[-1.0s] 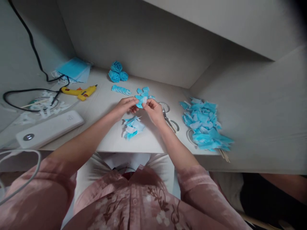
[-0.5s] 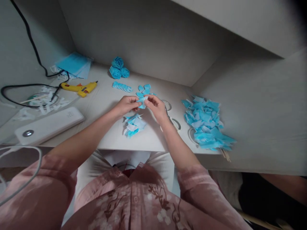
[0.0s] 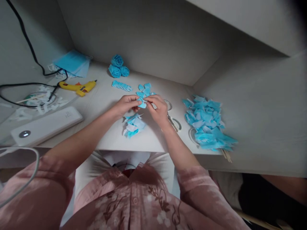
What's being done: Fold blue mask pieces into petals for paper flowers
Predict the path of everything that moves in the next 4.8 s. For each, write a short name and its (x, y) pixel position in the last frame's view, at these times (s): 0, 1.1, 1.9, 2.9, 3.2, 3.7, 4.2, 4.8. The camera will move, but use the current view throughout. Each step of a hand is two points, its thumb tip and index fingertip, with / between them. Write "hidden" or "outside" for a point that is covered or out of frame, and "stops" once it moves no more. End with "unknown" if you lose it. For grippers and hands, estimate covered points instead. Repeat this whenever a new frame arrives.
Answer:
blue and white mask piece: (142, 103) (141, 103) (140, 96) (142, 100) (143, 100) (144, 97) (140, 96) (142, 100)
left hand: (144, 104)/(139, 105) (143, 103)/(139, 104) (141, 99)/(136, 102) (143, 102)/(139, 104) (144, 101)/(140, 104) (137, 92)/(137, 98) (138, 99)/(134, 100) (143, 104)/(139, 104)
right hand: (146, 102)/(142, 101) (145, 99)/(142, 94) (140, 105)/(138, 105) (142, 102)/(145, 94) (142, 101)/(144, 93) (145, 100)/(146, 91) (144, 103)/(145, 91) (142, 94)/(141, 87)

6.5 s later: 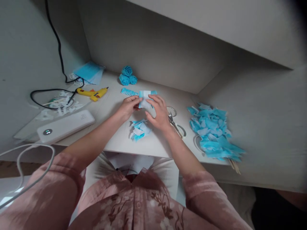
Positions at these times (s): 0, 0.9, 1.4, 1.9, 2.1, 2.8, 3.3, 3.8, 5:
blue and white mask piece: (144, 100) (147, 100) (150, 100) (149, 100) (150, 104) (150, 109) stops
left hand: (145, 100)/(139, 102) (148, 103)/(143, 106) (150, 103)/(144, 107) (149, 105)/(143, 105) (151, 107)/(144, 107) (151, 108)/(146, 112) (151, 108)/(145, 112) (150, 106)/(145, 110) (153, 106)/(146, 110)
right hand: (146, 112)/(144, 101) (149, 106)/(149, 106) (151, 104)/(153, 99) (148, 106)/(150, 96) (149, 105)/(149, 96) (153, 103)/(152, 101) (153, 109)/(149, 108) stops

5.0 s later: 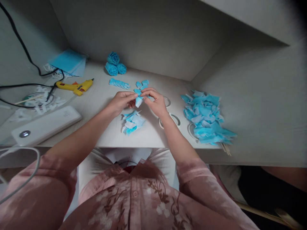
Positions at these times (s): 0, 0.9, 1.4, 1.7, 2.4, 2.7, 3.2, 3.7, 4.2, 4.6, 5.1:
blue and white mask piece: (139, 100) (139, 98) (139, 98) (140, 96) (138, 93) (136, 94) (138, 90) (138, 92) (139, 92) (138, 93) (140, 95)
left hand: (143, 95)/(136, 100) (138, 94)/(135, 99) (137, 95)/(135, 99) (137, 92)/(135, 97) (137, 93)/(132, 94) (136, 92)/(132, 94) (138, 93)/(133, 94) (139, 94)/(135, 95) (140, 96)/(136, 97) (140, 97)/(135, 98) (142, 98)/(137, 99)
right hand: (143, 97)/(140, 98) (138, 97)/(142, 101) (137, 98)/(140, 101) (139, 98)/(140, 98) (144, 94)/(142, 87) (140, 100)/(133, 94) (138, 97)/(137, 98) (139, 95)/(141, 93) (139, 97)/(138, 92) (139, 97)/(137, 93) (139, 95)/(143, 98)

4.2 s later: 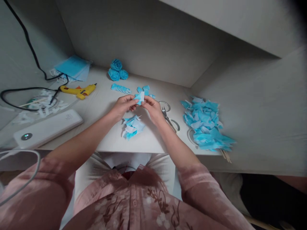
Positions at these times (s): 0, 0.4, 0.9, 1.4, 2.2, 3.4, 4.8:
right hand: (140, 102)/(139, 97) (139, 103)/(138, 98) (140, 101)/(143, 104) (139, 102)/(139, 101) (147, 96)/(144, 96) (145, 102)/(135, 99) (143, 101)/(142, 102)

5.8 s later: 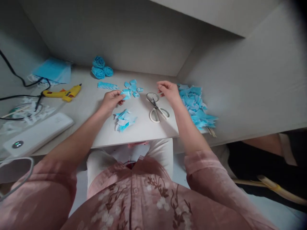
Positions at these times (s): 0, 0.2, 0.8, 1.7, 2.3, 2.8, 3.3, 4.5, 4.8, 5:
blue and white mask piece: (126, 95) (125, 95) (125, 92) (134, 131) (133, 133) (135, 132) (140, 132) (136, 121) (123, 113) (119, 106)
white-handled scissors: (156, 108) (156, 108) (154, 109) (146, 130) (150, 137) (148, 135) (152, 137) (157, 104) (163, 115) (163, 115)
left hand: (126, 96)/(123, 98) (125, 96)/(123, 98) (126, 91)/(123, 92) (135, 130)/(131, 136) (136, 133)/(130, 138) (136, 132)/(130, 137) (136, 134)/(132, 137) (138, 122)/(135, 126) (125, 115)/(122, 118) (121, 105)/(117, 109)
right hand: (158, 86)/(156, 84) (157, 99)/(152, 99) (163, 112)/(161, 106) (163, 117)/(161, 108) (155, 108)/(151, 108) (154, 110)/(151, 110) (152, 113)/(153, 114) (169, 104)/(179, 91) unknown

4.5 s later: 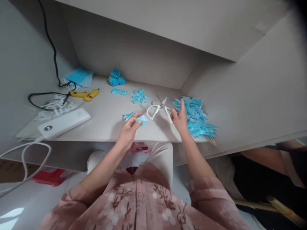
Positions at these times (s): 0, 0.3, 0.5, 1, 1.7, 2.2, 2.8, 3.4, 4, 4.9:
blue and white mask piece: (142, 119) (134, 111) (131, 106) (139, 110) (139, 114) (137, 113) (135, 113) (134, 113) (141, 99) (138, 102)
white-handled scissors: (161, 107) (165, 117) stops
left hand: (144, 120)/(140, 124) (135, 112)/(132, 116) (133, 104)/(129, 108) (140, 110)/(137, 113) (143, 113)/(139, 116) (141, 115)/(138, 114) (138, 118)/(136, 114) (137, 113)/(132, 117) (140, 97)/(137, 100) (139, 101)/(134, 105)

